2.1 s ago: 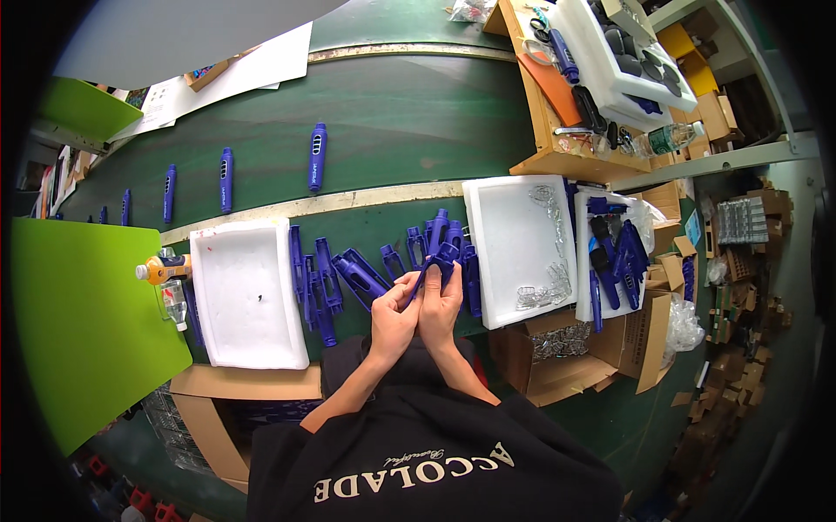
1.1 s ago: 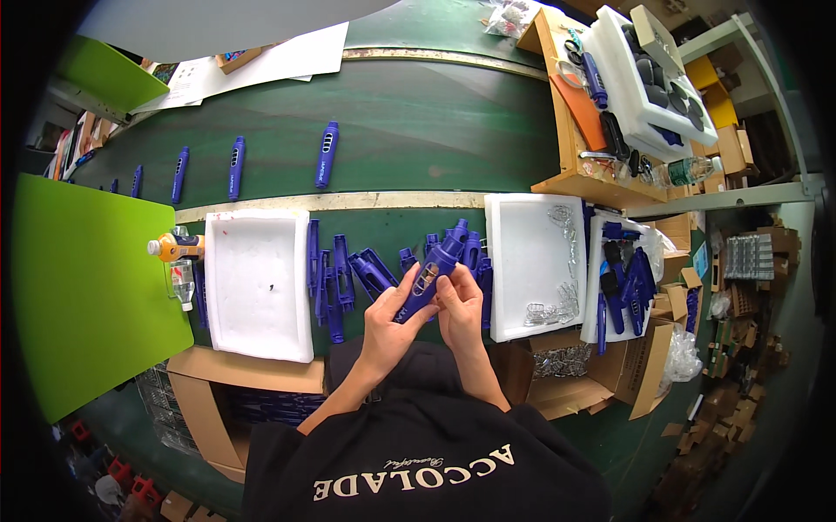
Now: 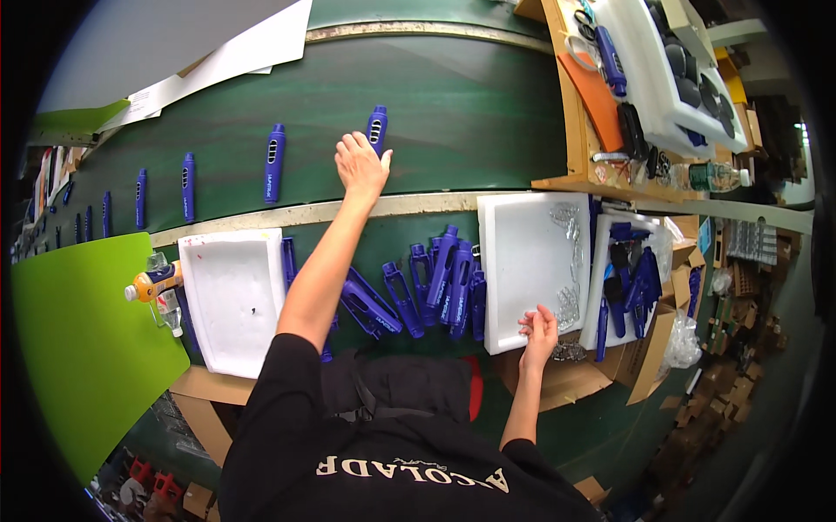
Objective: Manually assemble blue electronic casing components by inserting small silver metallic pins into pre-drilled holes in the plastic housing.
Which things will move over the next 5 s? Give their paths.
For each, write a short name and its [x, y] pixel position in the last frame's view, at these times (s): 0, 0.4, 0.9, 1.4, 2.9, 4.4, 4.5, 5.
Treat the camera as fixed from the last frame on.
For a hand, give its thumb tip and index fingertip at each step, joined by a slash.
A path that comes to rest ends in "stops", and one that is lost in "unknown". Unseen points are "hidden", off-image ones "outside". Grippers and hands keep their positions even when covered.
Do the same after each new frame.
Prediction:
blue plastic casing: [375, 134] [255, 182] stops
blue plastic casing: [402, 300] [402, 300] [405, 291] [409, 363] [439, 367] [421, 335] [419, 334] [412, 321]
small silver metal insert: hidden hidden hidden [553, 277] hidden [416, 331] [415, 333] [408, 325]
left hand: [384, 152]/[360, 142] [397, 289]/[370, 283] [383, 269]/[375, 266] [398, 337]/[402, 322] [424, 368]/[433, 372] [423, 362]/[412, 322] [424, 368]/[409, 322] [414, 354]/[398, 306]
right hand: [536, 312]/[537, 305] [565, 291]/[575, 287] [566, 267]/[572, 269] [560, 282]/[554, 278] [444, 356]/[431, 340] [449, 337]/[446, 321] [440, 340]/[438, 326] [420, 333]/[414, 307]

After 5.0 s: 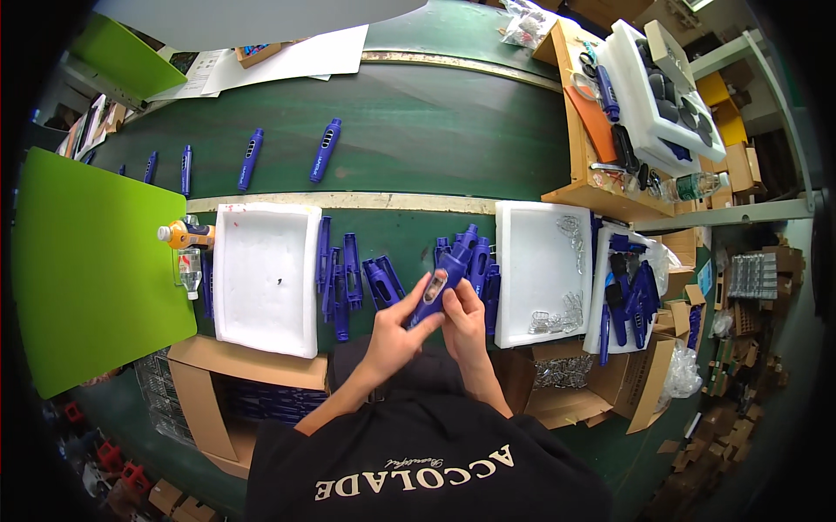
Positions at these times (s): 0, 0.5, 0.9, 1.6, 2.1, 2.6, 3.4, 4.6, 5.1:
blue plastic casing: [438, 284] [417, 210] [405, 156] [364, 143] stops
blue plastic casing: [441, 251] [441, 251] [441, 251] [443, 265] [433, 273] [421, 295] [441, 309] [467, 283] [446, 264]
small silver metal insert: [435, 286] [419, 190] [408, 140] hidden hidden hidden hidden hidden hidden
left hand: [437, 314]/[426, 271] [415, 215]/[400, 207] [418, 165]/[398, 158] [429, 272]/[420, 270] [423, 268]/[410, 255] [420, 286]/[423, 275] [439, 316]/[443, 318] [454, 305]/[458, 286] [449, 303]/[431, 258]
right hand: [445, 291]/[441, 271] [432, 204]/[432, 201] [517, 271]/[514, 270] [575, 262]/[584, 262] [571, 259]/[580, 259] [516, 279]/[518, 270] [445, 307]/[461, 293] [468, 287]/[465, 278] [452, 270]/[446, 266]

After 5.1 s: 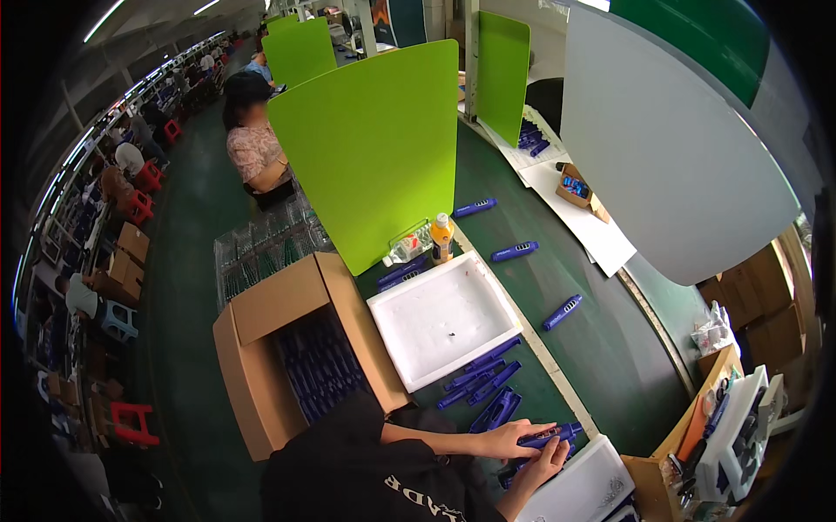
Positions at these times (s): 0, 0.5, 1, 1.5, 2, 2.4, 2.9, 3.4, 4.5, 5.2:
blue plastic casing: [549, 436] [554, 429] [588, 352] [608, 348] [573, 309] stops
blue plastic casing: [494, 411] [494, 411] [494, 411] [494, 411] [494, 411] [490, 408] [504, 415] [526, 447] [546, 453] [556, 449]
small silver metal insert: hidden [544, 434] [563, 357] [589, 348] hidden hidden hidden hidden hidden hidden
small silver metal insert: hidden hidden hidden hidden hidden [585, 518] [582, 521] [533, 447] hidden hidden
left hand: [537, 455]/[554, 424] [533, 457]/[547, 424] [558, 374]/[552, 360] [575, 370]/[576, 352] [490, 423]/[473, 398] [472, 418]/[478, 390] [496, 409]/[505, 403] [500, 447]/[518, 446] [525, 453]/[523, 458] [533, 454]/[530, 458]
right hand: [557, 441]/[554, 436] [549, 442]/[544, 439] [543, 467]/[542, 462] [554, 493]/[553, 490] [580, 520]/outside [580, 519]/[586, 521] [585, 519]/[587, 520] [540, 449]/[545, 446] [547, 455]/[537, 447] [557, 452]/[544, 440]

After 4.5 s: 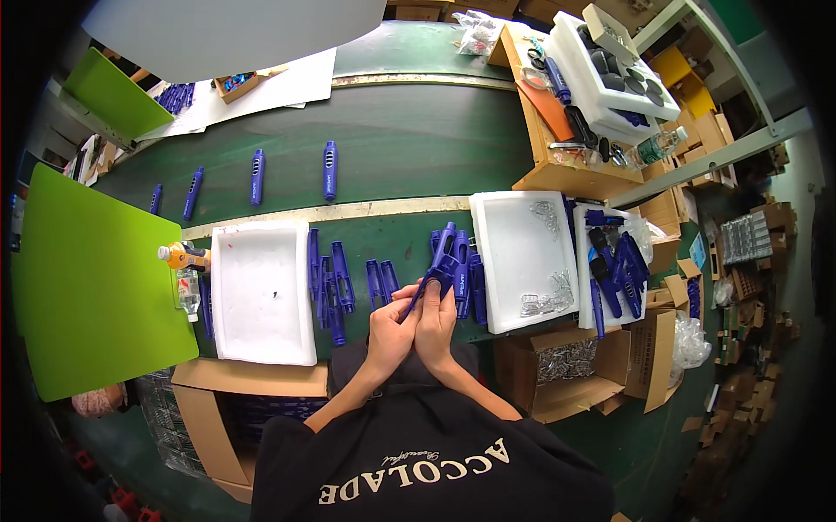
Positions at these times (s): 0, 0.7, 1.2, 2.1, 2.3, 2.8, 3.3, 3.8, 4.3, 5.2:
blue plastic casing: [430, 282] [434, 269] [431, 265] [419, 271] [420, 267] [363, 162] [338, 165] stops
blue plastic casing: [389, 281] [389, 281] [389, 281] [389, 281] [389, 281] [389, 281] [389, 281] [392, 309] [396, 299] [404, 296]
small silver metal insert: hidden hidden hidden [415, 272] [416, 269] [363, 156] hidden hidden hidden hidden
small silver metal insert: hidden hidden hidden hidden hidden hidden hidden [551, 238] [524, 280] hidden
left hand: [420, 299]/[427, 301] [424, 294]/[430, 296] [424, 288]/[431, 287] [427, 306]/[407, 259] [424, 294]/[407, 257] [374, 172]/[355, 171] [383, 243]/[385, 227] [382, 308]/[392, 298] [387, 308]/[386, 292] [409, 307]/[414, 303]
right hand: [434, 282]/[419, 284] [436, 272]/[416, 273] [437, 267]/[420, 269] [428, 271]/[423, 265] [426, 267]/[419, 255] [529, 279]/[529, 276] [559, 274]/[562, 271] [547, 242]/[556, 248] [526, 273]/[526, 274] [410, 293]/[414, 281]

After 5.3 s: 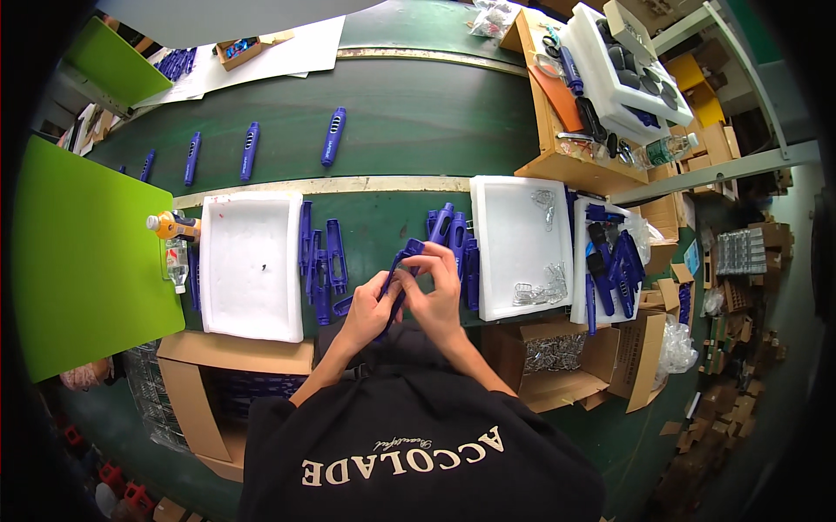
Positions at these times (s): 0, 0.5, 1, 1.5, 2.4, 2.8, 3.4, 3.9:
blue plastic casing: [398, 277] [426, 273] [430, 262] [424, 252] [385, 121] [396, 115] [330, 122] [330, 122]
blue plastic casing: [344, 307] [344, 307] [344, 307] [344, 307] [344, 307] [344, 307] [378, 290] [408, 276]
small silver metal insert: hidden hidden hidden [422, 259] [381, 129] [385, 120] hidden hidden
small silver metal insert: hidden hidden hidden hidden hidden hidden [532, 241] [427, 268]
left hand: [400, 286]/[406, 283] [420, 289]/[426, 286] [423, 286]/[427, 277] [424, 292]/[412, 254] [387, 143]/[370, 141] [395, 145]/[374, 142] [379, 302]/[371, 284] [413, 292]/[415, 269]
right hand: [401, 274]/[412, 260] [431, 269]/[425, 258] [431, 261]/[426, 254] [443, 256]/[435, 247] [516, 274]/[517, 269] [545, 265]/[547, 264] [533, 246]/[535, 248] [439, 263]/[439, 257]

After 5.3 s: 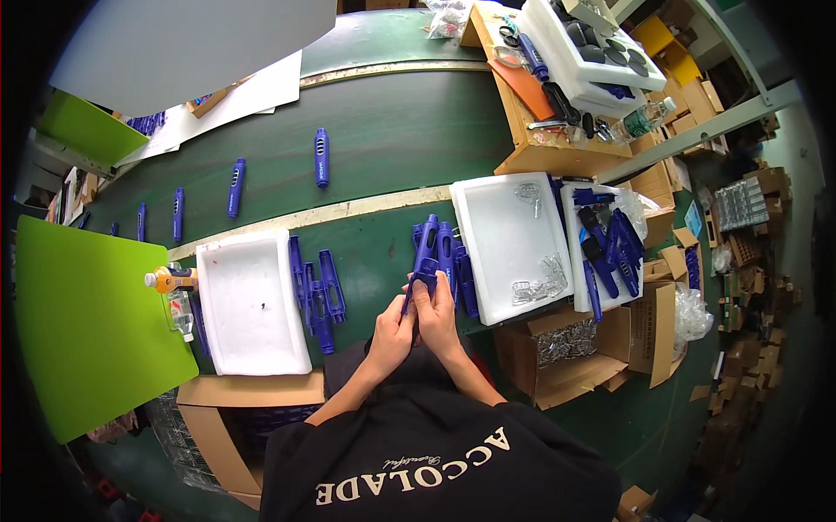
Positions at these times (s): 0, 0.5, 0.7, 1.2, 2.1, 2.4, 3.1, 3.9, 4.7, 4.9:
blue plastic casing: [418, 284] [416, 288] [413, 288] [405, 284] [354, 186] [358, 142] [326, 155] stops
blue plastic casing: [332, 286] [332, 286] [332, 286] [332, 286] [332, 286] [332, 286] [332, 286] [381, 317] [374, 306] [383, 310]
small silver metal insert: hidden hidden hidden [403, 285] [355, 191] [359, 146] hidden hidden hidden hidden
small silver metal insert: hidden hidden hidden hidden hidden hidden [538, 212] [387, 294] [408, 291] [392, 299]
left hand: [414, 303]/[419, 309] [412, 306]/[417, 307] [410, 305]/[416, 305] [416, 318]/[396, 272] [368, 206]/[350, 204] [371, 161]/[351, 158] [323, 312]/[317, 306] [369, 333]/[365, 304] [361, 292]/[372, 287] [390, 306]/[382, 293]
right hand: [417, 283]/[416, 278] [416, 283]/[412, 277] [413, 282]/[407, 274] [419, 282]/[416, 272] [449, 256]/[446, 250] [525, 259]/[522, 255] [534, 215]/[546, 215] [389, 307]/[390, 288] [396, 298]/[411, 303] [398, 304]/[410, 304]

